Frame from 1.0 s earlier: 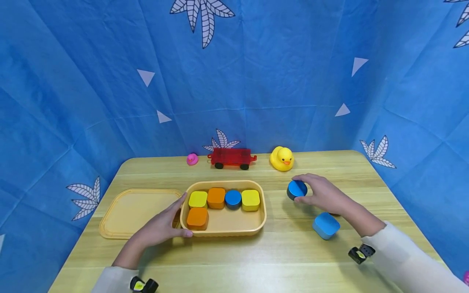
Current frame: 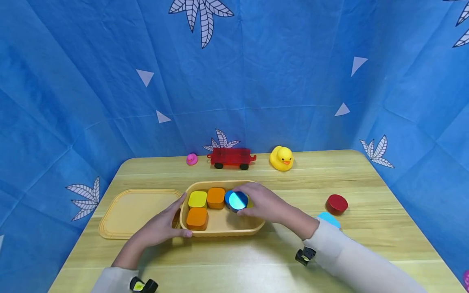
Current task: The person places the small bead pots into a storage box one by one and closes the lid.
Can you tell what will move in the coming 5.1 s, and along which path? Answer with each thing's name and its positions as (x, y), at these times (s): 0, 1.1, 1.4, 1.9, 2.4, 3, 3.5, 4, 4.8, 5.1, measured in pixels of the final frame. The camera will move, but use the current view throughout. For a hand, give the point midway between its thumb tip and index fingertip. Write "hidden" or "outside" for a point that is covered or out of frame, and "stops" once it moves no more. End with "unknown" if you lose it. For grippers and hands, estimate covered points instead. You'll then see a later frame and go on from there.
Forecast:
round blue bead pot: (238, 202) (216, 215) stops
square light blue bead pot: (329, 221) (329, 221) (329, 221) (329, 221) (329, 221) (327, 226) (319, 221) (287, 208) (237, 208) (234, 213)
right hand: (237, 201) (215, 214) (221, 211) (255, 206) (299, 209) (320, 221) (316, 218) (286, 206) (238, 207) (236, 211)

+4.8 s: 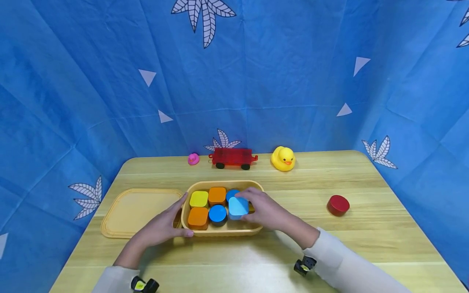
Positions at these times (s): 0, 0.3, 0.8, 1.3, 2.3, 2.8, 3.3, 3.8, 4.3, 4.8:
round red bead pot: (338, 205) (338, 205) (338, 205) (338, 205) (338, 205) (338, 205) (338, 204) (333, 202) (306, 199) (279, 200)
right hand: (239, 207) (237, 211) (235, 214) (236, 210) (293, 198) (326, 200) (335, 203) (329, 200) (304, 197) (277, 199)

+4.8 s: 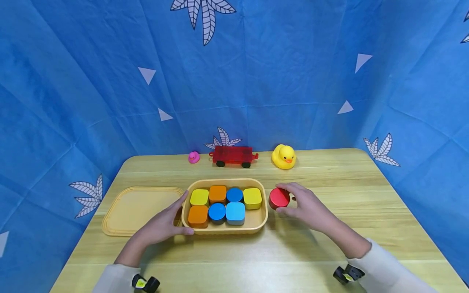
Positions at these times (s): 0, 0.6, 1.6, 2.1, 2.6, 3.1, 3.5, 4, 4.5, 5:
round red bead pot: (279, 199) (257, 204) (253, 211) (252, 212) (251, 214) stops
right hand: (278, 197) (256, 205) (252, 211) (251, 214) (251, 215) (251, 215) (252, 212) (253, 202) (237, 191) (216, 187)

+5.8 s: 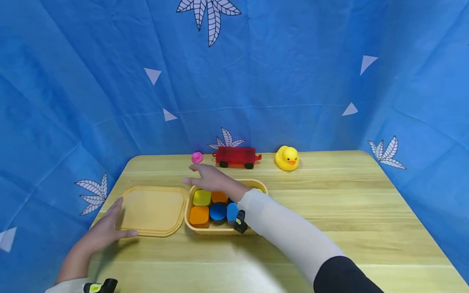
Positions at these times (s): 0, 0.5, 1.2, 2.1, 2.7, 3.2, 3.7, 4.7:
beige storage box lid: (150, 211) (150, 211) (150, 210) (149, 209) (141, 201) (144, 186) (168, 178) (228, 174)
left hand: (134, 213) (117, 219) (115, 218) (115, 220) (105, 212) (103, 200) (132, 194) (191, 187)
right hand: (189, 172) (181, 166) (182, 170) (182, 168) (177, 161) (180, 148) (206, 152) (272, 157)

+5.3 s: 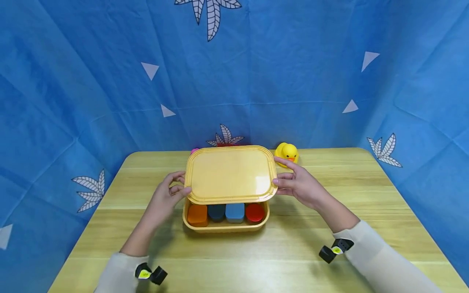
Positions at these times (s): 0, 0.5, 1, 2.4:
beige storage box lid: (231, 174) (228, 173) (229, 185) hidden
right hand: (275, 169) (273, 179) (275, 178) unknown

